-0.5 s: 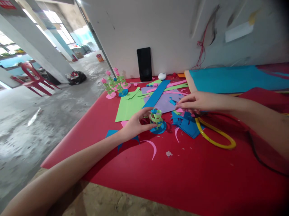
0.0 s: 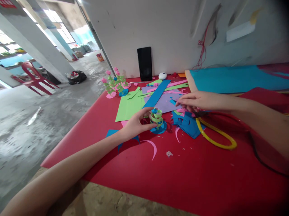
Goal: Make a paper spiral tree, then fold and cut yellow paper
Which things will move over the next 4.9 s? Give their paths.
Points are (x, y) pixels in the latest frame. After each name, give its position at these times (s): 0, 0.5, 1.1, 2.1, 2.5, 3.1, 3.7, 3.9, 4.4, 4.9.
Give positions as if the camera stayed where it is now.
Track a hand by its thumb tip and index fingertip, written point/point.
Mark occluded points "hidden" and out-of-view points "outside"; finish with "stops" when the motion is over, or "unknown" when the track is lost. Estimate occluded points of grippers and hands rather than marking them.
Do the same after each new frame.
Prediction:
curved pink paper scrap: (182, 111) (182, 110) (185, 112) (186, 101) (186, 104) stops
right hand: (179, 103)/(178, 108) (178, 106)/(176, 107) (179, 108)/(178, 108) (182, 97)/(177, 96) (181, 99)/(175, 98) (181, 101)/(179, 100) (180, 100)/(178, 99) (181, 99)/(179, 98) (181, 97)/(177, 96) (180, 98)/(178, 98)

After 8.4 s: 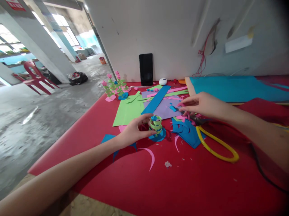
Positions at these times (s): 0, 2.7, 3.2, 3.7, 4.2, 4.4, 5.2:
curved pink paper scrap: (187, 115) (180, 120) (180, 120) (180, 120) (180, 120) (180, 120) hidden

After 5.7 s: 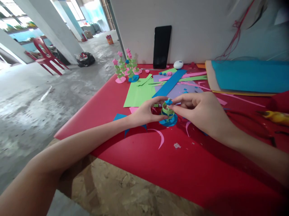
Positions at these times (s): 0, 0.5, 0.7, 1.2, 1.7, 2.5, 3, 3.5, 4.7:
green paper spiral tree with blue base and star: (168, 113) (168, 112) (168, 111) (168, 112) (168, 113) (169, 111) (170, 109) stops
left hand: (168, 118)/(170, 101) (169, 121)/(173, 99) (169, 121)/(173, 97) (168, 122)/(172, 98) (169, 121)/(173, 99) (167, 119)/(173, 97) (161, 113)/(167, 96) stops
right hand: (170, 107)/(169, 107) (171, 107)/(169, 106) (170, 108)/(170, 104) (170, 106)/(171, 104) (170, 107)/(172, 108) (173, 104)/(174, 104) (173, 103)/(174, 103) (173, 101)/(174, 99) (176, 115)/(179, 111)

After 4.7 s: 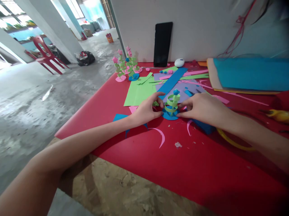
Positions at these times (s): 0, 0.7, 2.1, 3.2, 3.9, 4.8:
green paper spiral tree with blue base and star: (172, 106) (172, 107) (179, 90) stops
left hand: (161, 113)/(168, 96) (161, 113)/(167, 96) (160, 93)/(164, 96) (166, 96)/(168, 101) stops
right hand: (177, 114)/(180, 110) (177, 115)/(178, 109) (185, 94)/(205, 98) (185, 93)/(208, 98) (185, 95)/(206, 100) (184, 98)/(201, 101)

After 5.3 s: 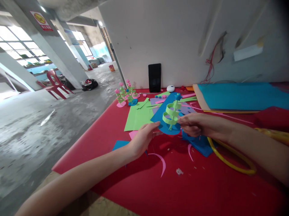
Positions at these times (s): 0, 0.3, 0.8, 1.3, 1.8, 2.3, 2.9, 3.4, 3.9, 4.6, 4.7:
green paper spiral tree with blue base and star: (172, 116) (167, 122) (165, 127) (165, 127) (167, 127) (163, 126) (163, 126) (167, 129) (171, 123) (174, 120) (175, 119)
left hand: (160, 122)/(164, 128) (166, 128)/(169, 132) (166, 126)/(170, 132) (167, 128)/(171, 131) (169, 131)/(173, 130) (168, 132)/(172, 130) (167, 132)/(170, 131) (169, 132)/(174, 131) (167, 131)/(172, 130) (166, 129)/(170, 132) (166, 129)/(168, 133)
right hand: (176, 121)/(192, 125) (175, 122)/(191, 128) (173, 126)/(187, 129) (171, 131)/(178, 132) (171, 132)/(180, 133) (171, 133)/(180, 132) (177, 130)/(183, 131) (173, 135)/(182, 135) (174, 133)/(183, 131) (176, 133)/(184, 128) (176, 133)/(185, 127)

